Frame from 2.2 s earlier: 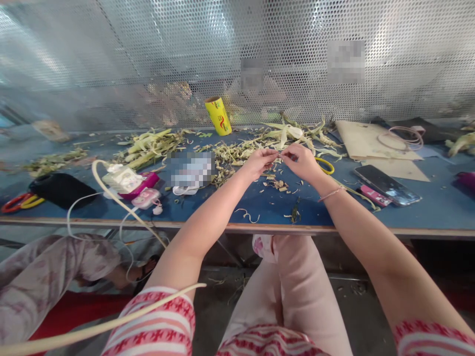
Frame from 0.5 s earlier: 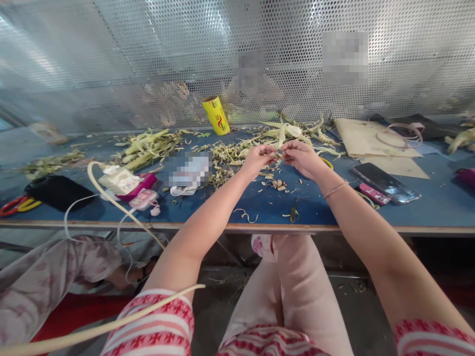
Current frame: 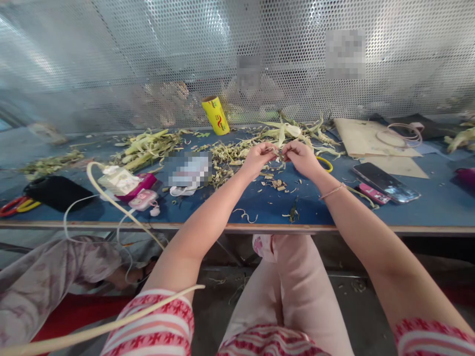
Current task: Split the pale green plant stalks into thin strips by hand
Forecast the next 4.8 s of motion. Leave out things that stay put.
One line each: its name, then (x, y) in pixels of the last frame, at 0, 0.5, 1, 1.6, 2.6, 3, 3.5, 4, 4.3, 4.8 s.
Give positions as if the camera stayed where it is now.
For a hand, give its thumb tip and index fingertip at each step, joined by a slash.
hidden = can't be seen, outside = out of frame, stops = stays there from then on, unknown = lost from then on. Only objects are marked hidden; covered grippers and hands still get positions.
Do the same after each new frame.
pale green plant stalk strip: (279, 152) (278, 152) (277, 151) (277, 150) (277, 156) (279, 164) (279, 169) (279, 169) (280, 167) (284, 166)
left hand: (280, 151)/(277, 149) (282, 156)/(276, 153) (281, 154)/(269, 147) (279, 154)/(272, 147) (279, 152)/(272, 150) (280, 151)/(273, 148) (277, 150)/(271, 148) (270, 146)/(267, 148) (280, 147)/(274, 159) (272, 139)/(263, 154)
right hand: (287, 154)/(282, 154) (287, 153)/(275, 152) (286, 154)/(275, 151) (282, 154)/(275, 150) (276, 158)/(282, 164) (278, 154)/(286, 159) (278, 152)/(286, 157) (278, 151)/(286, 157) (279, 152)/(287, 158) (280, 151)/(279, 152)

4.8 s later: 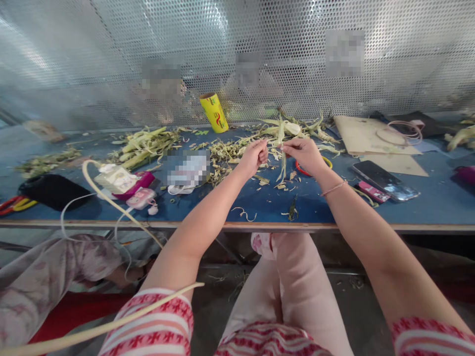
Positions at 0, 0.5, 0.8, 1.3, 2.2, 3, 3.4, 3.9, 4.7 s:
pale green plant stalk strip: (284, 164) (290, 163) (290, 163) (291, 161) (293, 164) (300, 166) (302, 168) (302, 168) (306, 171)
left hand: (271, 137)/(262, 152) (262, 137)/(257, 148) (264, 140)/(260, 147) (279, 155)/(273, 161) (283, 168)/(274, 172) (283, 173)/(274, 176) (285, 176)/(275, 178) (291, 186)/(283, 188) (306, 167)/(301, 163)
right hand: (279, 149)/(278, 150) (281, 147)/(280, 145) (282, 148)/(282, 142) (286, 144)/(280, 141) (284, 146)/(284, 150) (289, 136)/(293, 139) (293, 134)/(306, 134) (308, 124)/(320, 128) (304, 124)/(312, 129)

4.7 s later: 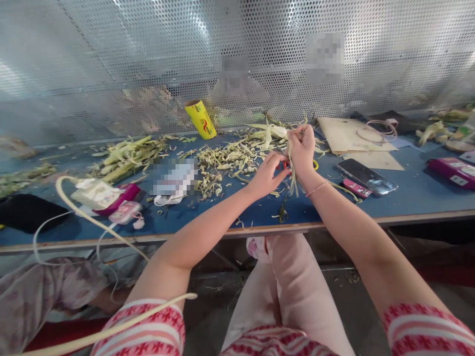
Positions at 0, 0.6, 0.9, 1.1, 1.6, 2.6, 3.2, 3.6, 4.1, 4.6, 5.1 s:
pale green plant stalk strip: (292, 173) (281, 175) (279, 174) (278, 172) (264, 149) (264, 162) (267, 167) (277, 172) (277, 171) (272, 164) (271, 165)
left hand: (291, 169)/(287, 165) (274, 155)/(270, 161) (269, 160)/(267, 162) (268, 154)/(266, 157) (251, 142)/(253, 145) (260, 157)/(257, 162) (257, 162)/(260, 161) (271, 177)/(275, 177) (272, 175)/(273, 176) (271, 162)/(268, 167) (271, 162)/(269, 168)
right hand: (287, 128)/(295, 132) (290, 129)/(289, 126) (291, 127)/(293, 129) (289, 128)/(293, 130) (270, 149)/(274, 154) (279, 155)/(280, 159) (277, 159)/(279, 163) (276, 158)/(278, 162) (276, 159)/(276, 162) (275, 161)/(276, 165) (273, 163)/(274, 167)

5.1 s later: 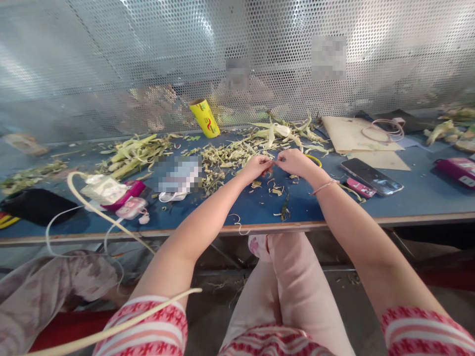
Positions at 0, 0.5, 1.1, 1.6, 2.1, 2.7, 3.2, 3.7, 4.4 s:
right hand: (276, 162)/(277, 165) (275, 160)/(272, 163) (275, 157)/(273, 160) (271, 160)/(267, 163) (271, 155)/(267, 155) (275, 159)/(271, 160) (273, 161)/(276, 168) (270, 162)/(268, 170) (274, 165)/(271, 166)

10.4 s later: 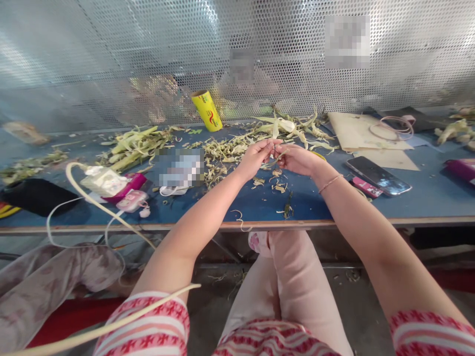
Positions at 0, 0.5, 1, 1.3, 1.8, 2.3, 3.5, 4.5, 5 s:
pale green plant stalk strip: (275, 153) (275, 152) (275, 151) (275, 153) (277, 155) (277, 157) (276, 159) (277, 167) (277, 168)
left hand: (274, 143)/(281, 144) (276, 144)/(282, 148) (276, 143)/(281, 148) (272, 148)/(281, 145) (275, 150)/(278, 144) (278, 151)/(278, 145) (278, 152)/(281, 148) (276, 156)/(273, 145) (276, 156)/(272, 147)

